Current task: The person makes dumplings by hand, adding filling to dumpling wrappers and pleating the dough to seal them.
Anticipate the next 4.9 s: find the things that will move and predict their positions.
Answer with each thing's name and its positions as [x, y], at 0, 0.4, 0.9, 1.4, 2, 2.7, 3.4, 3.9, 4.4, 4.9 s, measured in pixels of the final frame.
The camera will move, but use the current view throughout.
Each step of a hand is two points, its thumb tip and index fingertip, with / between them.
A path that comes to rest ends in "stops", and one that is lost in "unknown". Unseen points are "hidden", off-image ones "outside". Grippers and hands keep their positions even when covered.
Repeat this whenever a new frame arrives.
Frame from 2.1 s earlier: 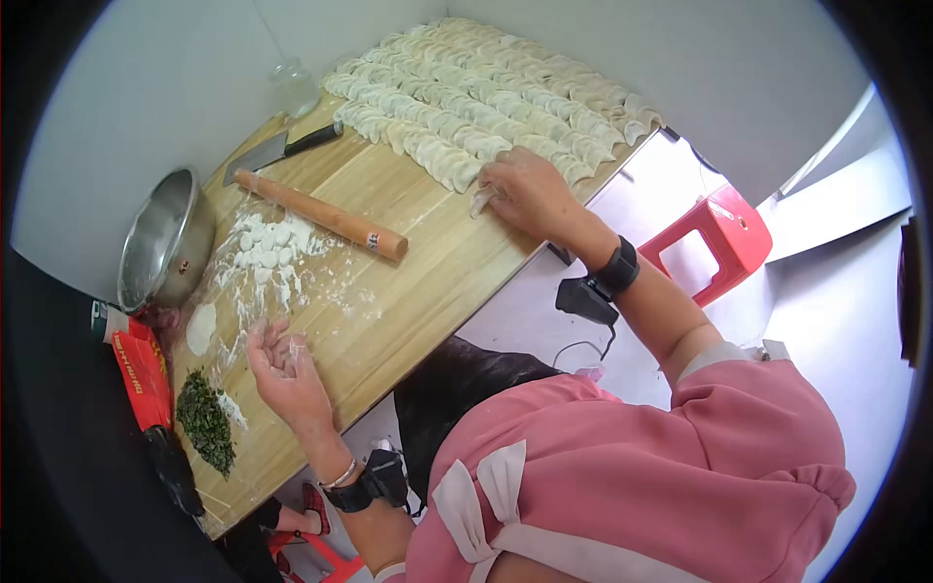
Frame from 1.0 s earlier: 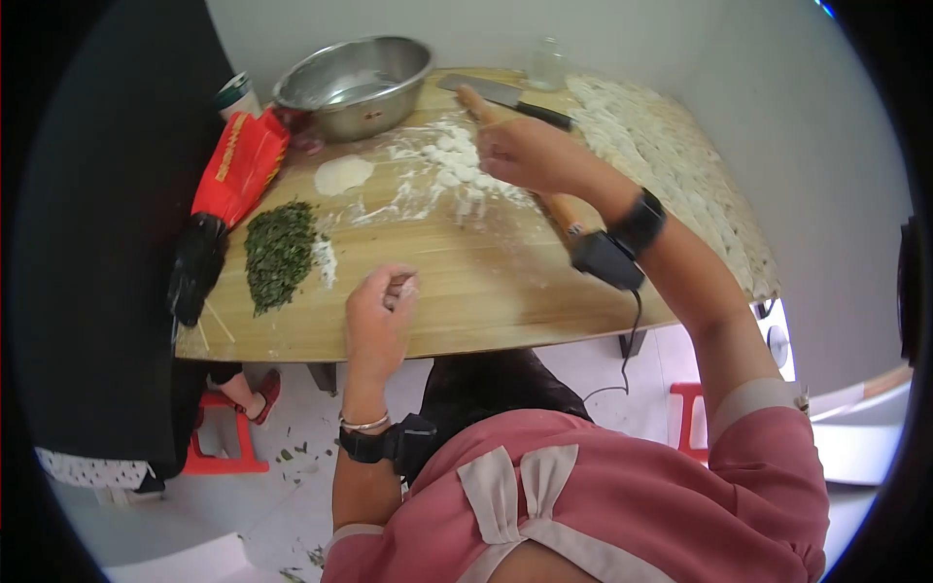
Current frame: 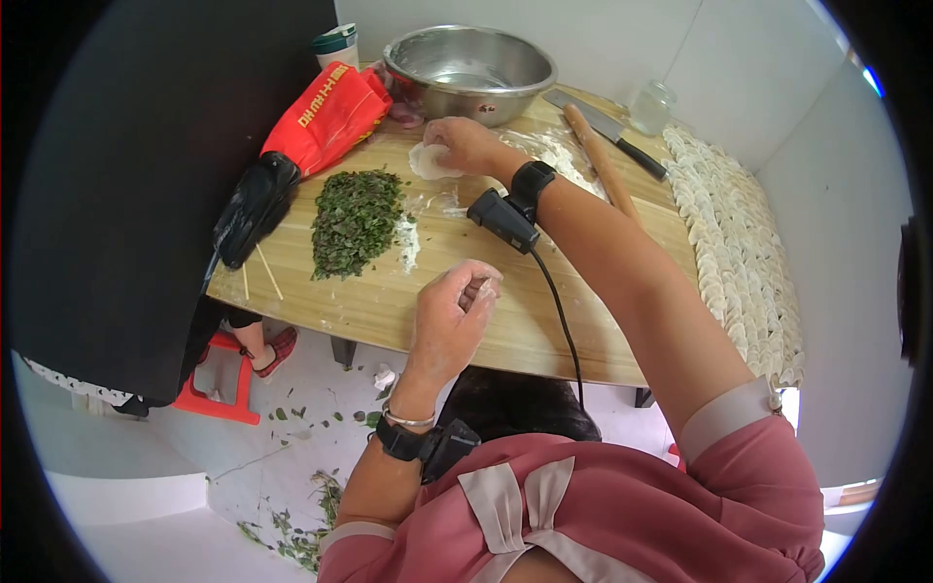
round white dumpling wrapper: [433, 156] [442, 141] [454, 268] [399, 255] [394, 249] [399, 251] [492, 273] [487, 260] [495, 258] [498, 255]
pinch of chopped green filling: hidden hidden hidden hidden [389, 183] [383, 176] [494, 273] [491, 262] [502, 259] hidden
left hand: [491, 285]/[496, 282] [480, 276]/[484, 266] [449, 260]/[444, 253] [393, 259]/[391, 241] [389, 259]/[385, 228] [375, 253]/[392, 227] [466, 258]/[500, 246] [451, 249]/[490, 235] [492, 265]/[507, 238] [503, 260]/[498, 239]
right hand: [435, 159]/[431, 148] [443, 125]/[440, 124] [420, 186]/[410, 183] [396, 208]/[394, 186] [389, 184]/[399, 185] [382, 179]/[386, 185] [513, 277]/[503, 260] [529, 269]/[523, 256] [523, 267]/[526, 258] [530, 254]/[532, 251]

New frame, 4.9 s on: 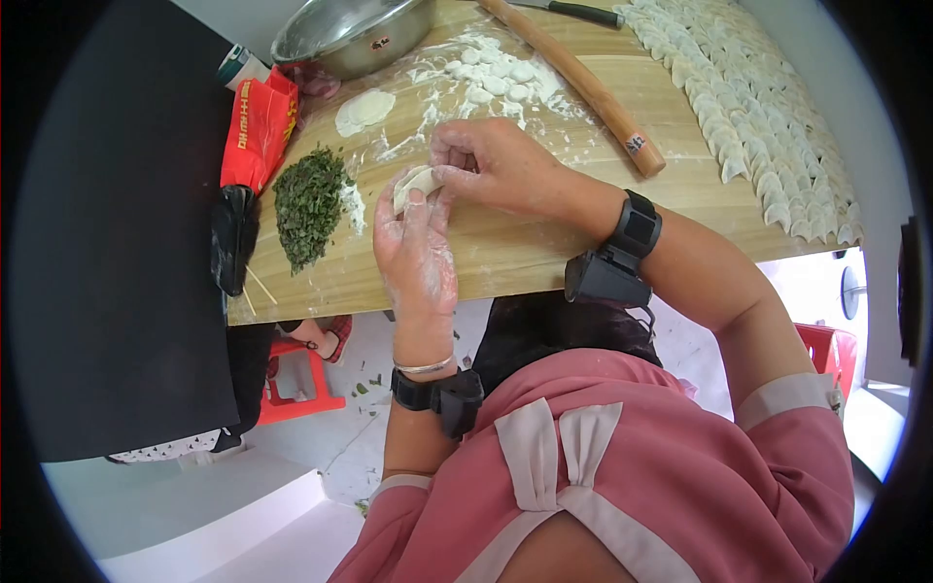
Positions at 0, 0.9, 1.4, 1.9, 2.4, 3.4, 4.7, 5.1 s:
round white dumpling wrapper: [415, 185] [395, 196] [396, 199] [400, 199] [404, 203] [403, 205] [402, 191] [402, 194]
left hand: [414, 191]/[410, 169] [384, 199]/[382, 182] [389, 202]/[388, 183] [389, 201]/[390, 182] [400, 198]/[398, 183] [407, 200]/[402, 186] stops
right hand: [443, 172]/[449, 165] [434, 192]/[437, 180] [437, 196]/[453, 180] [438, 189]/[445, 180] [430, 207]/[432, 182] [431, 199]/[432, 184] [441, 204]/[442, 170] [438, 193]/[441, 175]

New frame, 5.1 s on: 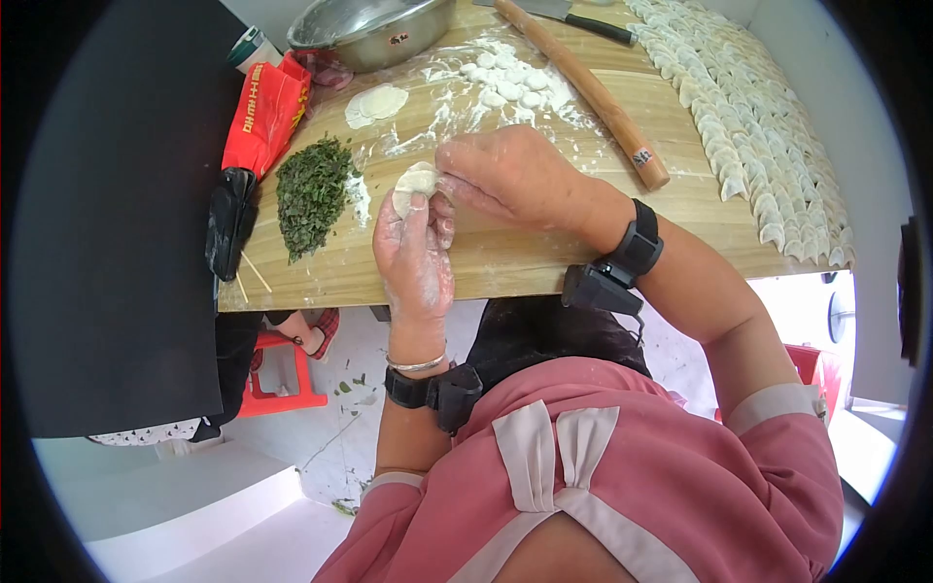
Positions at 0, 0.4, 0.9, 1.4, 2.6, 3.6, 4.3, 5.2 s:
round white dumpling wrapper: [415, 187] [416, 195] [416, 203] [415, 203] [481, 230] [434, 200] [426, 198] [426, 189]
left hand: [416, 197]/[419, 174] [432, 199]/[408, 176] [439, 199]/[417, 181] [438, 197]/[417, 182] [483, 212]/[487, 207] [435, 193]/[427, 183] [434, 193]/[432, 184] [442, 200]/[419, 171]
right hand: [452, 188]/[457, 171] [452, 196]/[453, 170] [453, 192]/[451, 176] [447, 186]/[444, 173] [449, 190]/[484, 196] [450, 189]/[452, 182] [449, 192]/[460, 184] [450, 174]/[465, 179]

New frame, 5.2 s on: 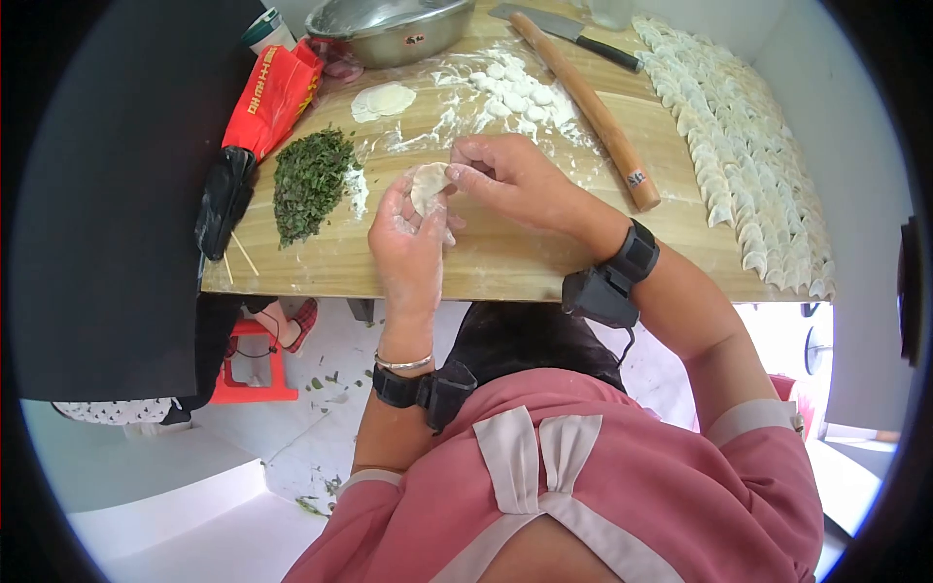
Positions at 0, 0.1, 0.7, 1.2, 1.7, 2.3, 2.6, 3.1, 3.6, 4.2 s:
round white dumpling wrapper: [429, 187] [426, 187] [445, 180] [531, 209] [726, 228] hidden hidden hidden hidden hidden
round white dumpling wrapper: [389, 99] [389, 99] [389, 99] [389, 99] [389, 99] [389, 99] [389, 99] [387, 100] [356, 204] [360, 220]
left hand: [443, 199]/[423, 169] [443, 204]/[425, 174] [437, 201]/[413, 177] [434, 194]/[442, 200] [445, 203]/[449, 207] [380, 213]/[379, 227] [368, 212]/[369, 232] [367, 213]/[369, 231] [364, 210]/[355, 198] [357, 225]/[348, 212]
right hand: [455, 174]/[468, 181] [454, 192]/[471, 192] [463, 193]/[449, 162] [557, 230]/[557, 201] [736, 239]/[743, 222] [460, 107]/[456, 91] [376, 88]/[362, 84] [378, 93]/[370, 86] [338, 194]/[337, 195] [333, 179]/[334, 164]

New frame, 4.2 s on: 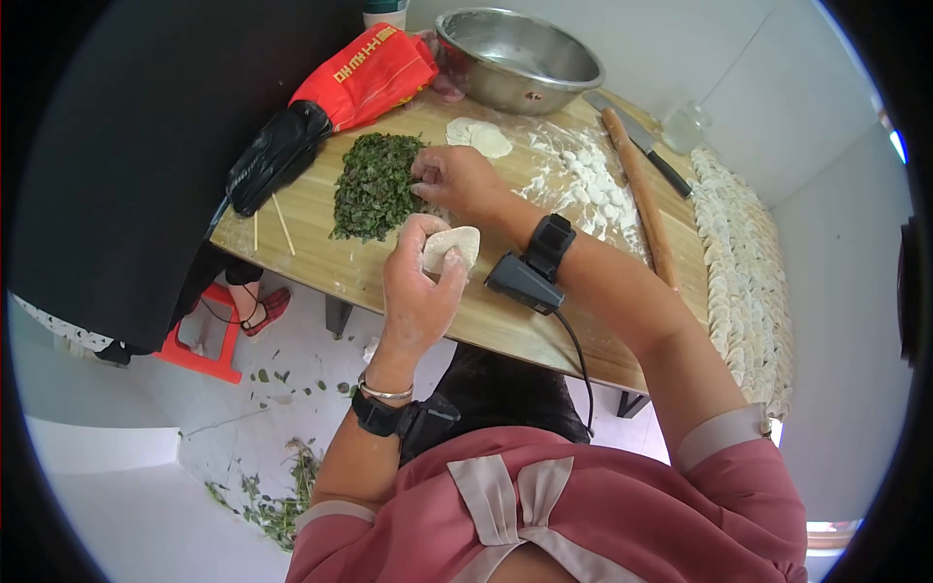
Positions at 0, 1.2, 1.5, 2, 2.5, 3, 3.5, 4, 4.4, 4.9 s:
round white dumpling wrapper: [450, 249] [427, 218] [479, 225] [558, 251] [590, 207] [592, 214] [585, 211] [591, 209] [597, 215] [601, 209]
pinch of chopped green filling: [414, 184] [418, 147] [482, 214] [568, 243] [592, 201] [594, 205] [592, 202] [597, 206] hidden hidden
left hand: [448, 253]/[448, 238] [411, 212]/[428, 205] [453, 209]/[474, 203] [567, 233]/[574, 225] [594, 183]/[604, 190] [598, 204]/[601, 200] [581, 196]/[586, 196] [597, 191]/[604, 196] [607, 204]/[614, 209] [612, 215]/[614, 210]
right hand: [419, 193]/[423, 177] [417, 147]/[425, 153] [495, 213]/[493, 208] [581, 248]/[587, 245] [618, 225]/[610, 209] [626, 224]/[619, 211] [616, 237]/[613, 220] [606, 232]/[611, 219] [617, 223]/[621, 217] [625, 216]/[628, 212]

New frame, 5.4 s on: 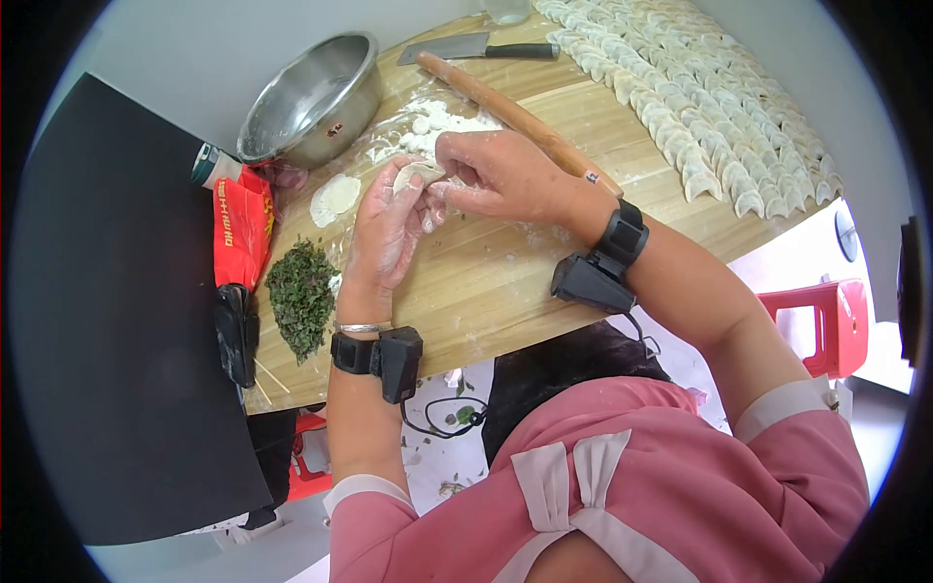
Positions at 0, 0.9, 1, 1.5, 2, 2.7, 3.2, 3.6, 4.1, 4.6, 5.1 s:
round white dumpling wrapper: [415, 178] [419, 185] [422, 183] [425, 184] [437, 190] [445, 198] [456, 210] [459, 207] [444, 194] [419, 182] [422, 171]
left hand: [415, 176]/[423, 159] [433, 187]/[437, 170] [435, 184]/[438, 167] [440, 189]/[435, 173] [446, 203]/[445, 182] [448, 207]/[449, 180] [459, 214]/[464, 195] [456, 205]/[462, 193] [441, 192]/[448, 179] [434, 184]/[431, 178] [416, 173]/[422, 161]
right hand: [445, 192]/[459, 172] [444, 187]/[459, 175] [445, 188]/[455, 177] [444, 189]/[461, 178] [443, 203]/[469, 184] [439, 194]/[458, 186] [440, 196]/[465, 186] [447, 173]/[465, 176] [446, 154]/[454, 156] [440, 176]/[451, 177] [439, 173]/[453, 173]

